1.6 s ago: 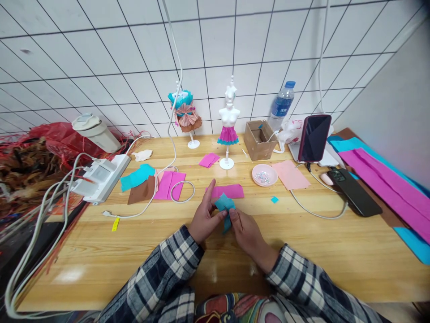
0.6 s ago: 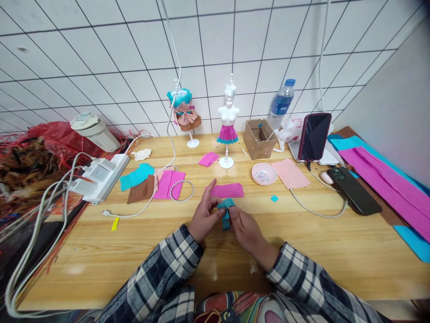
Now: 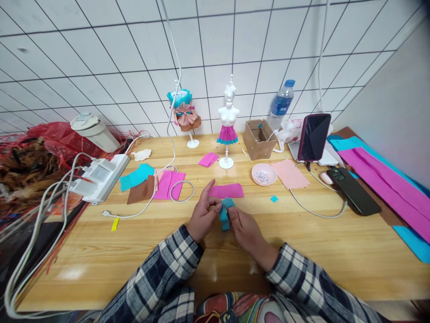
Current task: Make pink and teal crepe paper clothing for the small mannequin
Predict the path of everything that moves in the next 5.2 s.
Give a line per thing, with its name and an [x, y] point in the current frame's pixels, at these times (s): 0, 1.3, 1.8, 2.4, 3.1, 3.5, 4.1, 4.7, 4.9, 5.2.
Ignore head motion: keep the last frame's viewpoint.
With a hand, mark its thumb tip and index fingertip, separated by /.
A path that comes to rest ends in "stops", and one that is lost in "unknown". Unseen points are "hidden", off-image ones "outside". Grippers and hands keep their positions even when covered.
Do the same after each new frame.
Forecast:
long teal crepe paper strip: [226, 215] [227, 206] [228, 213] [228, 227] [227, 222] [235, 227] stops
short teal crepe paper strip: [221, 208] [223, 178] stops
wide magenta crepe paper strip: [227, 191] [227, 191] [227, 191] [227, 191] [227, 191] [225, 192] [233, 213] [234, 216] stops
left hand: [223, 205]/[213, 181] [202, 176]/[201, 162] [223, 219]/[226, 209] [222, 229]/[221, 228] [214, 223]/[210, 219] [208, 206]/[212, 199] [211, 218]/[218, 219] [215, 221]/[217, 219] stops
right hand: [229, 209]/[228, 222] [251, 218]/[248, 205] [235, 218]/[233, 212] [232, 243]/[225, 217] [246, 222]/[241, 208] [241, 206]/[235, 201] [257, 219]/[252, 219] [254, 225]/[254, 227] [257, 227]/[251, 225] [262, 223]/[252, 221]

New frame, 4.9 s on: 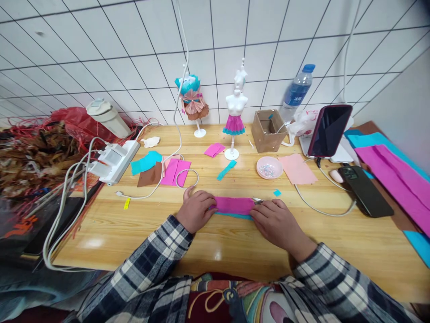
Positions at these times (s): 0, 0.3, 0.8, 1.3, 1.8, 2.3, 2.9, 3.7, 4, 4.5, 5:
right hand: [256, 218]/[250, 216] [262, 215]/[252, 212] [263, 217]/[251, 216] [267, 219]/[254, 216] [258, 217]/[254, 216] [258, 215]/[253, 210] [256, 216]/[252, 214] [252, 209]/[247, 200] [250, 214]/[247, 211] [250, 218]/[248, 217] [250, 210]/[247, 206]

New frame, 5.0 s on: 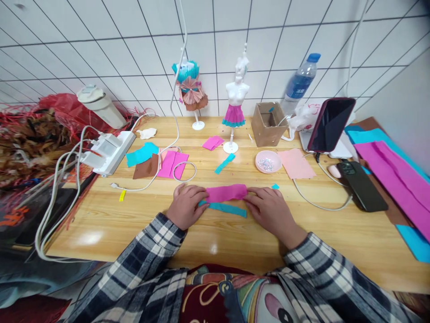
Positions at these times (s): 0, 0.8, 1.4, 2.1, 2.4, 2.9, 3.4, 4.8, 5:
thin white tape roll: [184, 171] [184, 171] [186, 170] [192, 180] [190, 178] [193, 186] [194, 189] [192, 195] [192, 194]
strip of white tape: hidden hidden hidden hidden hidden [216, 190] [220, 194] [221, 204] [221, 204]
left hand: [208, 204]/[210, 197] [195, 190]/[198, 183] [178, 179]/[182, 176] [199, 198]/[202, 190] [198, 196]/[201, 186] [198, 196]/[203, 191] [198, 190]/[198, 192] [200, 199]/[199, 201] [201, 198]/[200, 201]
right hand: [248, 203]/[244, 199] [255, 201]/[248, 194] [255, 195]/[249, 188] [204, 186]/[206, 186] [210, 186]/[213, 184] [230, 187]/[230, 190] [242, 194]/[244, 198] [243, 207]/[245, 211] [243, 206]/[245, 210]

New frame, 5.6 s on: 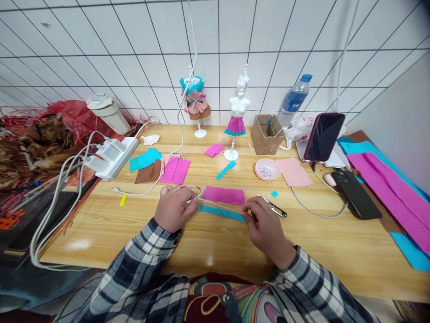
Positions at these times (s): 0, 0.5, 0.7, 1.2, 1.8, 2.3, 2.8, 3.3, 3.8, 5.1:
thin white tape roll: [191, 194] [169, 177] [174, 179] stops
strip of white tape: [222, 207] [243, 203] [228, 211] [231, 214] [231, 214] [231, 211] [231, 211] [231, 212] [232, 214] [222, 210]
left hand: [196, 198]/[194, 202] [174, 180]/[174, 179] [179, 180]/[173, 167] [213, 205]/[210, 209] [219, 208]/[216, 215] [220, 207]/[217, 208] stops
right hand: [245, 212]/[243, 214] [259, 211]/[257, 213] [255, 217]/[255, 224] [248, 217]/[250, 223] [249, 215]/[249, 220] [244, 215]/[246, 219] [246, 215]/[246, 219] [246, 216]/[246, 220] [247, 219]/[246, 221] [232, 225]/[225, 214]

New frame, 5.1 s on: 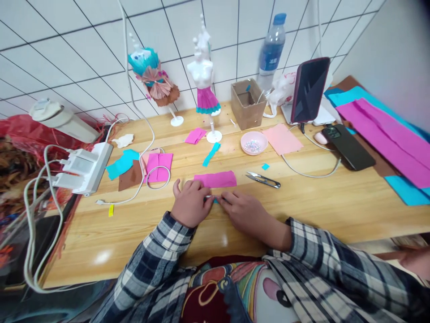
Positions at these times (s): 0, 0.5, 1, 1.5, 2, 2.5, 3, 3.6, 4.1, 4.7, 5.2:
left hand: [212, 197]/[210, 197] [203, 195]/[199, 197] [201, 196]/[196, 200] [200, 198]/[196, 199] [202, 198]/[196, 203] stops
right hand: [225, 209]/[218, 200] [226, 209]/[218, 201] [226, 209]/[218, 201] [226, 209]/[218, 202] [216, 214]/[208, 207] [214, 212]/[206, 204] [215, 212]/[207, 206] [216, 213]/[205, 204] [217, 213]/[206, 205] [227, 208]/[222, 210] [228, 210]/[214, 204]

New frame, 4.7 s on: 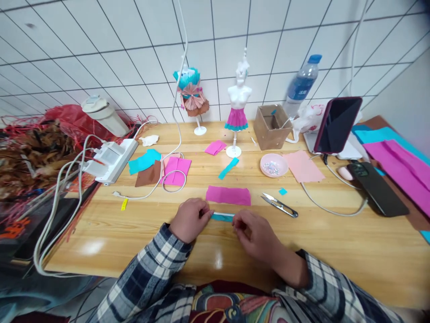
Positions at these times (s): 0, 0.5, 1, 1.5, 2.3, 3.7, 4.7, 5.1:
long teal crepe paper strip: [222, 218] [222, 218] [222, 218] [222, 218] [222, 218] [239, 200] [243, 193] [244, 192]
strip of white tape: [223, 214] [221, 214] [221, 214] [221, 214] [221, 214] [236, 198] [241, 188] [242, 187]
left hand: [212, 211]/[206, 217] [212, 212]/[207, 216] [213, 213]/[208, 215] [213, 213]/[207, 216] [206, 210]/[201, 206] [235, 198]/[229, 202] [228, 199]/[223, 203] [230, 200]/[228, 206]
right hand: [239, 227]/[235, 228] [239, 229]/[225, 218] [242, 227]/[227, 218] [240, 226]/[222, 217] [240, 224]/[225, 216] [247, 196]/[245, 197] [264, 182]/[259, 172] [265, 179]/[261, 170]

